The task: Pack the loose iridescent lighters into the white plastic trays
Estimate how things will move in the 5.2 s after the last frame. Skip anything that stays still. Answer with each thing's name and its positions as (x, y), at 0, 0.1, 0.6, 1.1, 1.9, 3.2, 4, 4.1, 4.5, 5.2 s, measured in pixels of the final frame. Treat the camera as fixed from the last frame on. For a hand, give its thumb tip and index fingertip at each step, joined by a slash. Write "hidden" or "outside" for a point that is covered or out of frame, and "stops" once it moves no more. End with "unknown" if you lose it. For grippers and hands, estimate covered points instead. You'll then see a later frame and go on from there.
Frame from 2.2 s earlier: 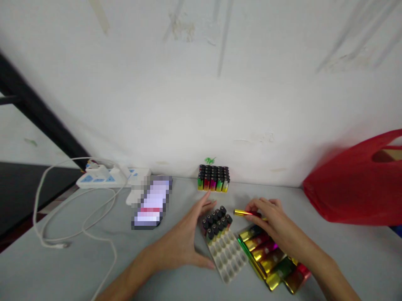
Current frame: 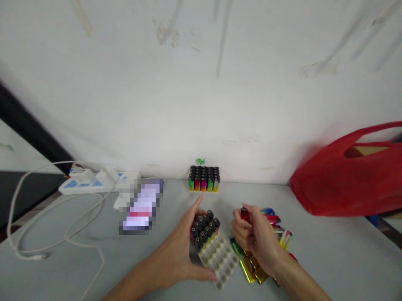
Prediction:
red and gold lighter: (246, 217) (246, 218) (244, 217) (244, 217) (248, 215) (206, 242) (204, 238) stops
blue and gold lighter: hidden hidden hidden hidden hidden (245, 226) (245, 226) (246, 225) (241, 219) (244, 201)
left hand: (216, 282)/(200, 198) (216, 264)/(199, 197) (208, 246)/(202, 201) (212, 291)/(206, 210) (217, 300)/(201, 201) (211, 261)/(202, 202) (207, 248)/(202, 200) stops
right hand: (240, 205)/(248, 228) (239, 206)/(247, 229) (237, 202)/(244, 228) (238, 205)/(245, 228) (248, 199)/(237, 205) (210, 246)/(203, 240) (242, 216)/(243, 215) (243, 223)/(244, 220) (235, 218)/(239, 218) (236, 201)/(238, 202)

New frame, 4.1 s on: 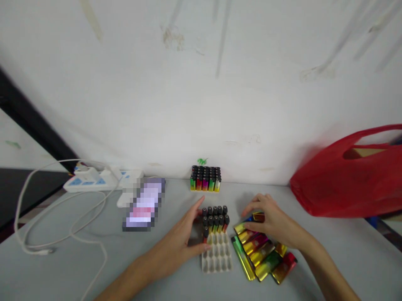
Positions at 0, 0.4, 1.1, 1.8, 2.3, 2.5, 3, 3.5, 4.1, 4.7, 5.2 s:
blue and gold lighter: (246, 224) (241, 219) (244, 201) (250, 205) (252, 210) (252, 209) (248, 212) (249, 212) (233, 230) (215, 238) (213, 236)
right hand: (243, 222)/(243, 219) (235, 218)/(238, 218) (236, 200)/(238, 202) (245, 195)/(242, 208) (246, 200)/(249, 217) (247, 197)/(248, 215) (243, 199)/(246, 221) (242, 199)/(247, 220) (226, 228)/(225, 229) (214, 245)/(210, 235) (217, 241)/(211, 231)

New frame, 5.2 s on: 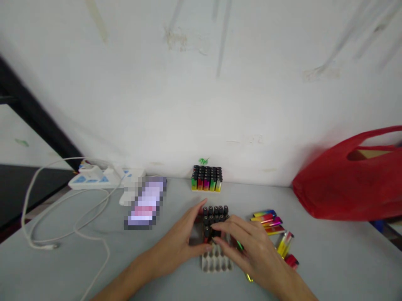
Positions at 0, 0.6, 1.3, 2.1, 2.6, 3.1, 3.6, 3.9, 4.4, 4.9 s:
green and gold lighter: (242, 253) (242, 253) (242, 250) (249, 217) (248, 213) (251, 214) (252, 211) (252, 211) (250, 213) (244, 218)
right hand: (218, 240)/(212, 230) (235, 227)/(229, 219) (230, 232)/(237, 232) (239, 199)/(236, 210) (248, 192)/(239, 208) (243, 203)/(254, 224) (245, 199)/(255, 222) (247, 199)/(254, 222) (244, 205)/(252, 223) (241, 199)/(235, 212)

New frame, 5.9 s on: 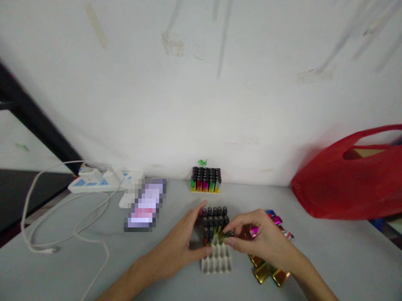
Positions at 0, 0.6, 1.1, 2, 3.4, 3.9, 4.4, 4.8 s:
red and gold lighter: hidden hidden hidden (254, 220) (243, 217) (243, 219) (240, 220) (240, 220)
right hand: (223, 240)/(222, 238) (227, 241)/(225, 239) (238, 203)/(240, 212) (249, 219)/(257, 218) (234, 205)/(244, 227) (237, 211)/(244, 228) (234, 206)/(240, 230) (234, 210)/(241, 230)

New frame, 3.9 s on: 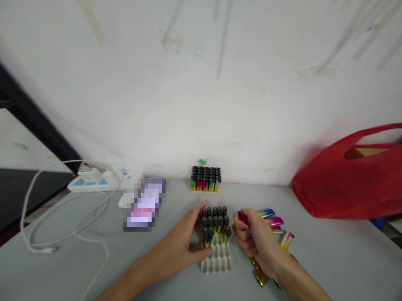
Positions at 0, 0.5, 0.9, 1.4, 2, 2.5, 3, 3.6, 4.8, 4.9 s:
red and gold lighter: (243, 219) (240, 220) (240, 220) (241, 216) (246, 219) (223, 238) (222, 237) stops
purple and gold lighter: (273, 222) (273, 222) (273, 222) (273, 222) (273, 222) (273, 222) (273, 222) hidden (249, 222) (248, 222)
left hand: (208, 251)/(207, 203) (208, 251)/(207, 203) (208, 251)/(207, 203) (208, 251)/(207, 203) (208, 252)/(208, 204) (211, 252)/(207, 204) (210, 251)/(208, 204) (213, 260)/(207, 204) (214, 263)/(209, 204) (214, 263)/(209, 205)
right hand: (237, 210)/(244, 228) (234, 206)/(240, 230) (235, 209)/(241, 230) (238, 198)/(232, 216) (240, 201)/(233, 205) (220, 241)/(220, 229) (214, 244)/(216, 232) (263, 203)/(269, 200) (259, 220)/(259, 215) (256, 221)/(256, 216)

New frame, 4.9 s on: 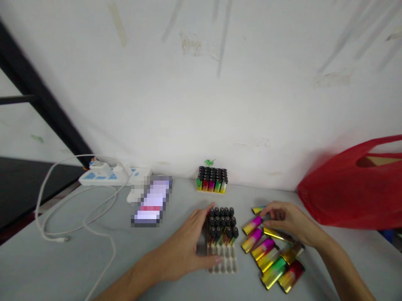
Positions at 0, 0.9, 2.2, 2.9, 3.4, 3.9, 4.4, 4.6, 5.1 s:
purple and gold lighter: (253, 224) (249, 230) (265, 198) (262, 209) (266, 209) (265, 214) (262, 215) (261, 216) (254, 217)
right hand: (262, 224)/(261, 220) (245, 234)/(246, 231) (262, 192)/(260, 198) (259, 194)/(264, 220) (260, 198)/(268, 221) (260, 198)/(261, 223) (255, 202)/(259, 225) (254, 204)/(258, 226) (251, 201)/(247, 226)

